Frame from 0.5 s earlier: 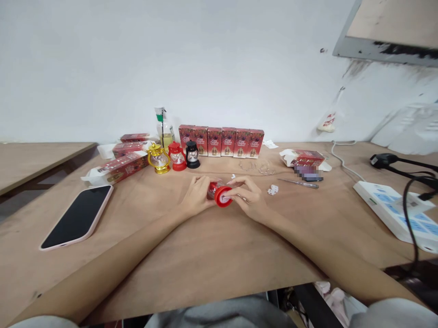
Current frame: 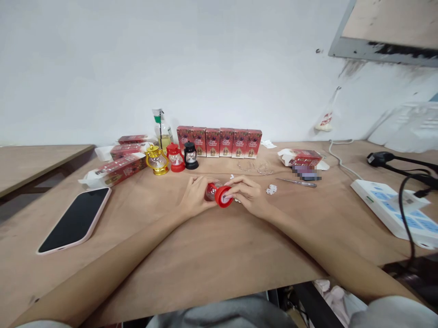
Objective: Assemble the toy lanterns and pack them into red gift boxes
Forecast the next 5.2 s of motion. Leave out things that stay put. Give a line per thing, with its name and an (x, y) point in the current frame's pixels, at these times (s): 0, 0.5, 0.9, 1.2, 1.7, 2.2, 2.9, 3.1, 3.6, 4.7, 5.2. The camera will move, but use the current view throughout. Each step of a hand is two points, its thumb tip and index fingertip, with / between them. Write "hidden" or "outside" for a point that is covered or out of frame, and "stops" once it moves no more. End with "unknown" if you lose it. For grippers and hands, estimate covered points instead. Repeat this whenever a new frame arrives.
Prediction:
right hand: (232, 192)/(226, 197) (232, 191)/(228, 195) (232, 191)/(227, 195) (231, 191)/(227, 195) (231, 193)/(226, 196) (227, 197)/(226, 191) (229, 198)/(226, 188) (228, 200)/(226, 191) (228, 204)/(226, 190) (228, 198)/(228, 186) (228, 195)/(227, 185)

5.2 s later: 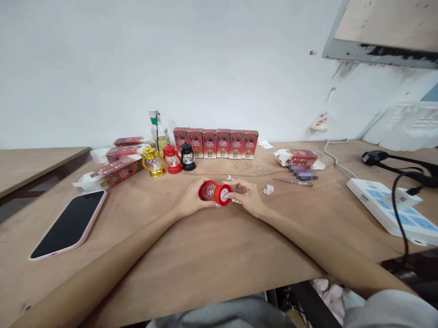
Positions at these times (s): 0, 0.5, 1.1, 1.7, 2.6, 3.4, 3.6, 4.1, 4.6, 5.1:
red toy lantern: (215, 192) (214, 192) (202, 178) stops
left hand: (220, 205)/(214, 186) (220, 204)/(213, 186) (210, 185)/(199, 176) stops
right hand: (224, 197)/(224, 187) (226, 193)/(223, 186) (239, 178)/(239, 180) (235, 181)/(238, 181) (228, 177)/(230, 174) (227, 175)/(231, 179) (231, 170)/(232, 177) (225, 177)/(229, 178) (226, 176)/(229, 179) (228, 172)/(233, 176)

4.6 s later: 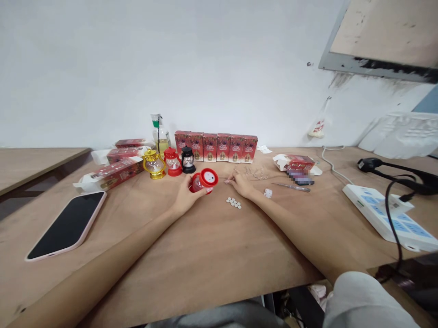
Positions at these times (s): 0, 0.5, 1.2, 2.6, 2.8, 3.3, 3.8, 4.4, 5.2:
red toy lantern: (203, 180) (203, 180) (203, 181) (209, 187) (208, 186) (209, 187) (210, 190) stops
left hand: (211, 188)/(201, 178) (211, 188)/(201, 178) (211, 188)/(201, 179) (214, 197)/(207, 179) stops
right hand: (226, 178)/(228, 182) (228, 175)/(232, 179) (227, 179)/(230, 182) (221, 196)/(216, 199) (223, 195)/(217, 197) (225, 192)/(221, 192) (224, 199)/(217, 201) (222, 198)/(218, 200) (219, 200)/(221, 187)

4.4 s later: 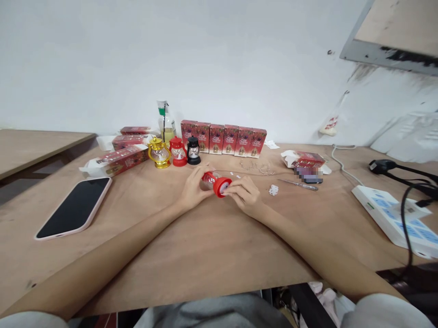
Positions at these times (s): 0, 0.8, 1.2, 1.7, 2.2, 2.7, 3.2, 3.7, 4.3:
red toy lantern: (216, 184) (216, 184) (216, 185) (217, 185) (215, 184) (209, 176) (208, 174) (207, 172) (195, 169)
thin wire hanging ring: hidden hidden hidden hidden hidden (263, 171) (263, 172) (264, 172) (252, 170)
left hand: (218, 188)/(215, 173) (218, 189)/(214, 172) (218, 189)/(215, 173) (219, 190)/(216, 174) (217, 189)/(214, 173) (214, 183)/(207, 170) (213, 183)/(204, 170) (213, 181)/(203, 170) (205, 169)/(197, 165)
right hand: (228, 192)/(224, 193) (224, 193)/(227, 181) (224, 194)/(228, 182) (223, 194)/(227, 183) (233, 181)/(232, 177) (261, 172)/(263, 174) (262, 170)/(261, 175) (267, 167)/(265, 173) (256, 160)/(257, 166)

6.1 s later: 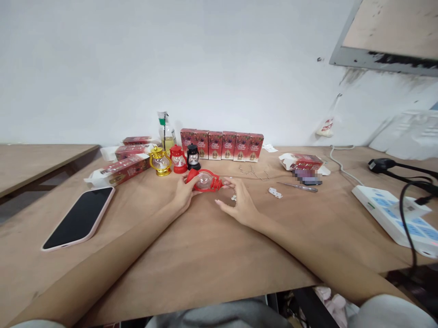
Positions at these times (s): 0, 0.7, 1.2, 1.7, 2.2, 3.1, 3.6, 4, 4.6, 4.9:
red toy lantern: (203, 181) (212, 186) (211, 185) (211, 185) (209, 185) (218, 187) (218, 181) stops
red gift box with white flaps: (124, 170) (124, 170) (124, 170) (124, 170) (124, 170) (124, 170) (124, 170) (124, 170) (124, 167) (119, 159)
left hand: (203, 175)/(196, 174) (207, 179)/(209, 178) (205, 177)/(210, 178) (204, 177)/(209, 176) (201, 179)/(208, 177) (222, 197)/(213, 184) (210, 201)/(212, 189) (206, 195)/(209, 189) (134, 171)/(114, 160) (119, 171)/(109, 170)
right hand: (218, 202)/(223, 181) (221, 201)/(220, 186) (221, 200)/(222, 183) (221, 198)/(227, 178) (222, 199)/(225, 180) (239, 184)/(231, 175) (214, 215)/(205, 201) (210, 226)/(203, 217) (207, 252)/(193, 219) (207, 251)/(194, 220)

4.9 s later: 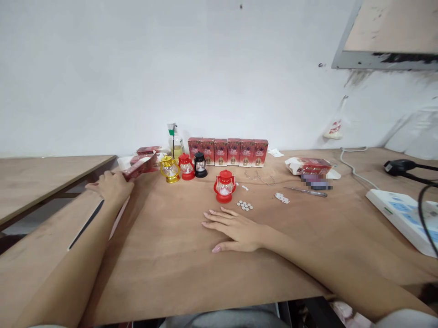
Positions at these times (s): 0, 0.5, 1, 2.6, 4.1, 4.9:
red gift box with white flaps: (134, 168) (142, 148) (199, 204) (194, 212) (200, 204) (194, 206)
left hand: (133, 178)/(125, 177) (141, 166)/(129, 155) (189, 206)/(198, 194) (203, 221)/(207, 183) (202, 212)/(204, 197) (203, 223)/(209, 207)
right hand: (215, 256)/(201, 225) (214, 235)/(210, 199) (214, 223)/(213, 202) (224, 215)/(209, 202) (222, 223)/(216, 230) (221, 221)/(218, 224)

